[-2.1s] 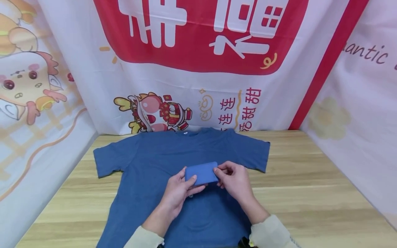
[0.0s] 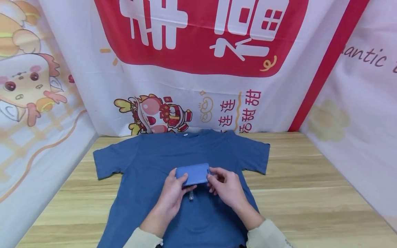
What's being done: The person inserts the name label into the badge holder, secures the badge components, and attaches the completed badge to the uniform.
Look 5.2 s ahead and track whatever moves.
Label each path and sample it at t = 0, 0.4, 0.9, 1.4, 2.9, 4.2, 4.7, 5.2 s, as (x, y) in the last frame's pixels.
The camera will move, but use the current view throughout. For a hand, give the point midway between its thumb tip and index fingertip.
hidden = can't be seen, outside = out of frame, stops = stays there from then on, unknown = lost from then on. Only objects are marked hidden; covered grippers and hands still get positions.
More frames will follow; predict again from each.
blue badge holder with name card: (193, 174) (184, 171) (188, 173) (188, 173) (188, 174) (192, 174) (193, 173) (198, 174)
metal badge pin with clear strap: (191, 194) (191, 194) (191, 190) (194, 189) (206, 174) (210, 164) (214, 162) (215, 160)
left hand: (179, 169) (170, 166) (174, 167) (174, 167) (176, 167) (186, 170) (193, 172) (195, 178)
right hand: (204, 172) (198, 180) (188, 190) (192, 192) (202, 172) (207, 164) (211, 162) (211, 161)

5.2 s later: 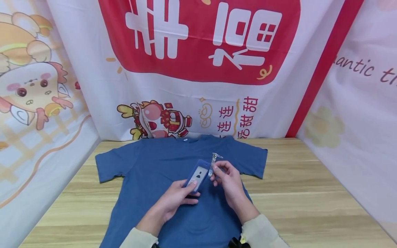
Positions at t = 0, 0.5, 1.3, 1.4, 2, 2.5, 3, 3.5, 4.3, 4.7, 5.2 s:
blue badge holder with name card: (197, 177) (197, 180) (200, 183) (200, 183) (201, 183) (202, 183) (201, 182) (199, 189) (197, 194) stops
metal badge pin with clear strap: (213, 163) (220, 158) (216, 159) (216, 159) (214, 160) (215, 159) (212, 164) (205, 169) (200, 172) (199, 168) (198, 165)
left hand: (194, 181) (194, 182) (198, 179) (198, 179) (199, 179) (200, 179) (199, 178) (199, 179) (199, 174) (199, 169) (197, 169)
right hand: (210, 164) (216, 161) (212, 162) (212, 162) (213, 161) (213, 157) (209, 161) (202, 165) (197, 166) stops

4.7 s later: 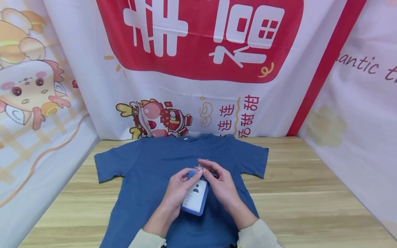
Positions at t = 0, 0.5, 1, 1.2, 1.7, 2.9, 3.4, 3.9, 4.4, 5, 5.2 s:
left hand: (199, 169) (197, 169) (196, 174) (197, 174) (196, 174) (194, 175) (193, 176) (194, 175) (195, 177) stops
right hand: (198, 164) (199, 164) (198, 169) (198, 169) (198, 168) (195, 170) (195, 172) (195, 171) (194, 172) (200, 173) (201, 174)

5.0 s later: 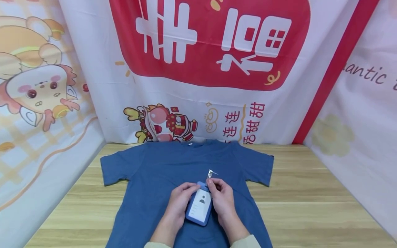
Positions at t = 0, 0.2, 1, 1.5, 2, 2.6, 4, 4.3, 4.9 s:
blue badge holder with name card: (200, 204) (202, 205) (201, 204) (202, 205) (203, 207) (200, 212) (200, 218) stops
metal badge pin with clear strap: (210, 176) (212, 176) (210, 175) (210, 175) (214, 180) (207, 182) (206, 186) stops
right hand: (205, 179) (206, 179) (206, 178) (206, 178) (214, 177) (206, 176) stops

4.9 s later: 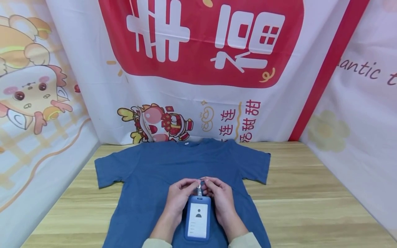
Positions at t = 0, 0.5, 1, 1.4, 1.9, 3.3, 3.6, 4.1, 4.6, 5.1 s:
blue badge holder with name card: (198, 219) (198, 220) (197, 221) (196, 221) (198, 222) (196, 222) (196, 222) (196, 219) (199, 206) (206, 189)
metal badge pin with clear strap: (200, 187) (199, 186) (198, 186) (198, 185) (199, 186) (195, 188) (194, 188) (192, 187) (195, 177) (199, 167)
left hand: (196, 180) (196, 180) (196, 181) (196, 181) (197, 182) (192, 184) (190, 183) (188, 183) (191, 172) (195, 163)
right hand: (200, 178) (201, 179) (200, 180) (200, 181) (200, 181) (211, 169) (215, 165) (213, 169) (209, 165) (208, 164)

